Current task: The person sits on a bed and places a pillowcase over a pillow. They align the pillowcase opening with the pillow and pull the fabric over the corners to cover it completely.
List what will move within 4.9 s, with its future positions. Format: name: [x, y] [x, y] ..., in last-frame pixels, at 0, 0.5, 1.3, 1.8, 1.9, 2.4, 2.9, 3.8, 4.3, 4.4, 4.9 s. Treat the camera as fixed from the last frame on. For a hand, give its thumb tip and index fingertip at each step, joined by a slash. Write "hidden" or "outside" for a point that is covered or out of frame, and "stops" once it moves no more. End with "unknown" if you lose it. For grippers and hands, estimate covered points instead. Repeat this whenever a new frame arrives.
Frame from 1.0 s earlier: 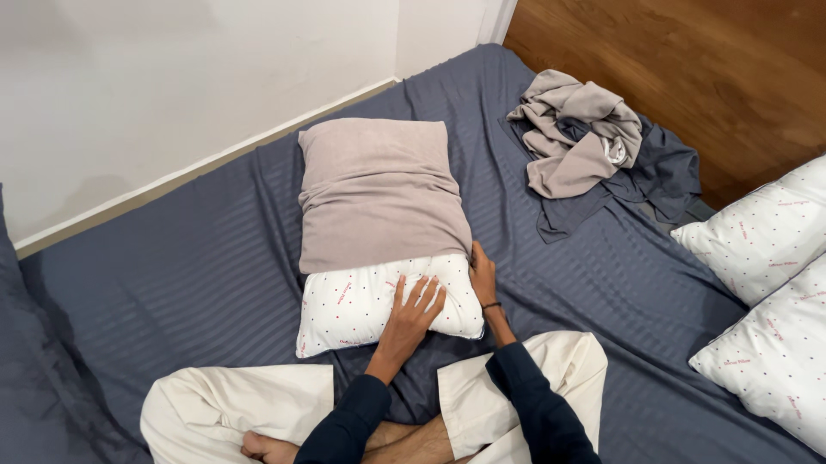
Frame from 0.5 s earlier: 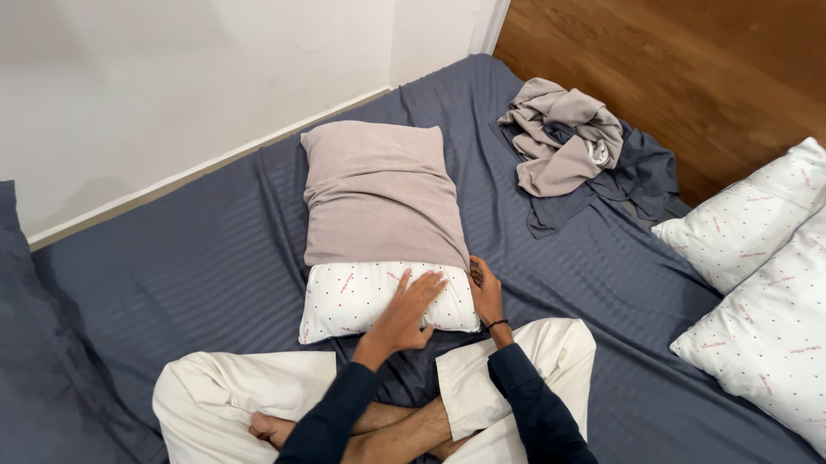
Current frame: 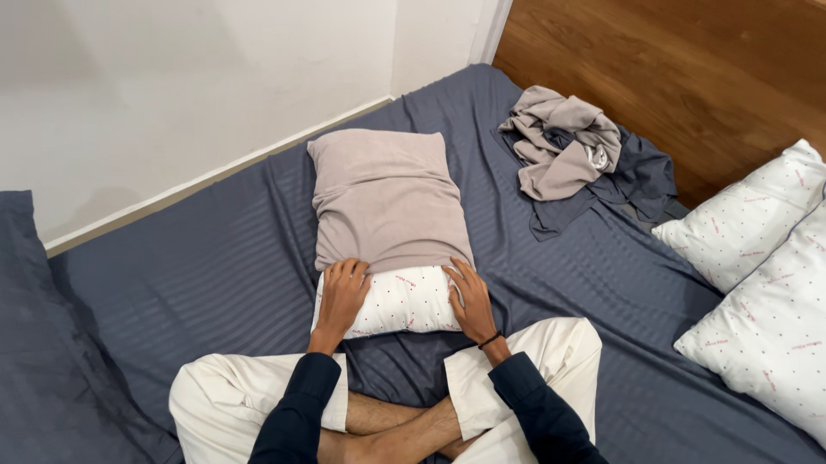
white dotted pillow: [396, 298] [392, 295] [407, 308] [407, 302] [407, 302] [403, 302] [407, 309] [403, 312] [408, 315] [410, 318] [401, 317]
left hand: [369, 277]/[366, 263] [328, 278]/[319, 261] [339, 288]/[334, 287] [343, 291]/[345, 281] [345, 290]/[346, 279] [330, 288]/[318, 280] [326, 297]/[319, 288] [343, 310]/[343, 296] [343, 309]/[341, 298] [344, 308]/[343, 298] [454, 344]/[467, 318]
right hand: [452, 289]/[445, 267] [449, 278]/[449, 259] [355, 349]/[335, 313] [357, 323]/[346, 293] [355, 334]/[340, 298] [367, 340]/[344, 301] [369, 349]/[347, 307] [453, 273]/[445, 250] [476, 291]/[467, 262] [477, 291]/[467, 262] [474, 283]/[476, 251]

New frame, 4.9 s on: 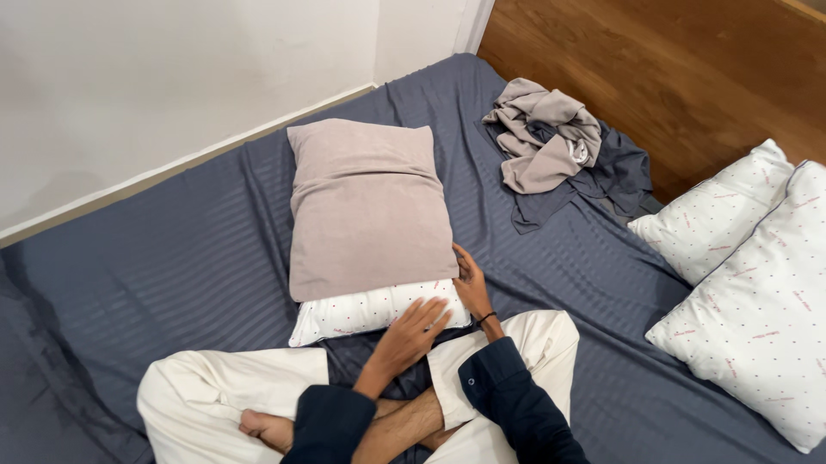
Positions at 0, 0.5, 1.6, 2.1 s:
left hand: [430, 337]/[443, 312] [430, 304]/[438, 291] [400, 306]/[412, 284] [316, 305]/[311, 284]
right hand: [449, 277]/[451, 245] [442, 273]/[446, 255] [453, 290]/[461, 274] [461, 302]/[455, 277]

